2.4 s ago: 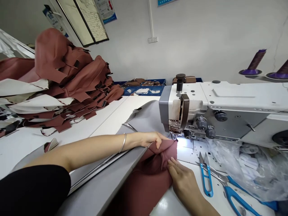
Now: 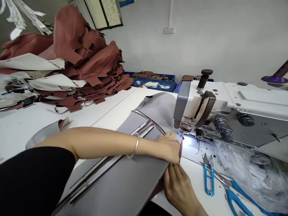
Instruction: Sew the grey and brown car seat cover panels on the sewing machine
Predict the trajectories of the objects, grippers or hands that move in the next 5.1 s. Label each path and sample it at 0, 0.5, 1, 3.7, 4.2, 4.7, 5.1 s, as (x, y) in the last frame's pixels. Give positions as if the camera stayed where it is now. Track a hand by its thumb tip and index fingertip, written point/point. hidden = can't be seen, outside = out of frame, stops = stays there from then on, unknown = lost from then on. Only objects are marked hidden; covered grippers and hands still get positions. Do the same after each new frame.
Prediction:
grey and brown car seat cover panels: (137, 163) (138, 165) (142, 163) (145, 163) (141, 160) (136, 158) (140, 156)
right hand: (169, 177)/(163, 166) (169, 176)/(162, 165) (169, 171)/(162, 164) unknown

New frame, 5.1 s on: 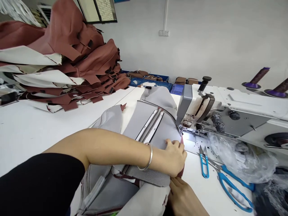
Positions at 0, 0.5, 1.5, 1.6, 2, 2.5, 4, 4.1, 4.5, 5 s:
grey and brown car seat cover panels: (146, 150) (142, 148) (146, 139) (146, 138) (147, 136) (148, 137) (148, 136) (148, 136) (148, 138) (148, 142)
right hand: (170, 190)/(167, 197) (171, 181)/(169, 166) (175, 161)/(168, 151) (176, 162)/(168, 152) (177, 159)/(167, 152) (177, 155)/(169, 150) (174, 161)/(170, 160) (173, 161)/(171, 158) (172, 169)/(168, 166) (172, 170)/(168, 158)

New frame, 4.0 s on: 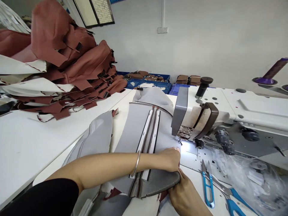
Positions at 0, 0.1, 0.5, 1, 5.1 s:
grey and brown car seat cover panels: (140, 150) (141, 149) (140, 153) (140, 158) (143, 157)
left hand: (177, 169)/(178, 159) (177, 166)/(179, 159) (178, 178)/(179, 163) (170, 181)/(175, 173) (140, 196)/(134, 202)
right hand: (170, 184)/(165, 180) (170, 182)/(167, 178) (168, 193)/(164, 188) (167, 196)/(163, 179) outside

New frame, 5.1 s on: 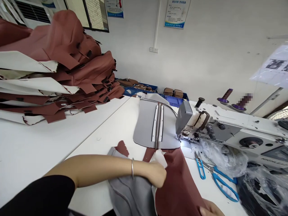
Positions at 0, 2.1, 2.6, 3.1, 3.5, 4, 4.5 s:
grey and brown car seat cover panels: (158, 150) hidden (154, 133) (154, 134) (157, 136) (159, 138) (158, 138)

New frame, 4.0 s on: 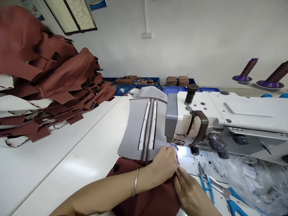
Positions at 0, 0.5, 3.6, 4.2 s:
grey and brown car seat cover panels: (146, 150) (147, 149) (135, 156) (131, 160)
left hand: (175, 161)/(172, 162) (177, 161)/(174, 161) (167, 173)/(171, 166) (169, 200)/(174, 173)
right hand: (177, 182)/(172, 175) (175, 175)/(170, 165) (171, 188)/(165, 174) (165, 213)/(159, 202)

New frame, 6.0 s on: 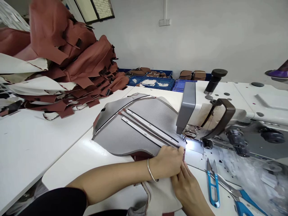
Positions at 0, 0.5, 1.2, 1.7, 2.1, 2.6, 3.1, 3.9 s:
grey and brown car seat cover panels: (144, 135) (143, 136) (143, 134) (141, 133) (143, 133) (143, 132) (137, 134) (138, 131)
left hand: (177, 162)/(179, 156) (179, 162)/(181, 155) (182, 157)/(182, 152) (180, 154)/(182, 149) (177, 156)/(177, 155) (178, 154)/(181, 151) (181, 153)/(182, 153) (179, 156)/(179, 157)
right hand: (176, 176)/(171, 166) (176, 174)/(171, 167) (177, 171)/(172, 164) (178, 167)/(172, 160) (178, 184)/(171, 169) (180, 178)/(172, 169) (178, 177)/(171, 168) (183, 177)/(173, 165)

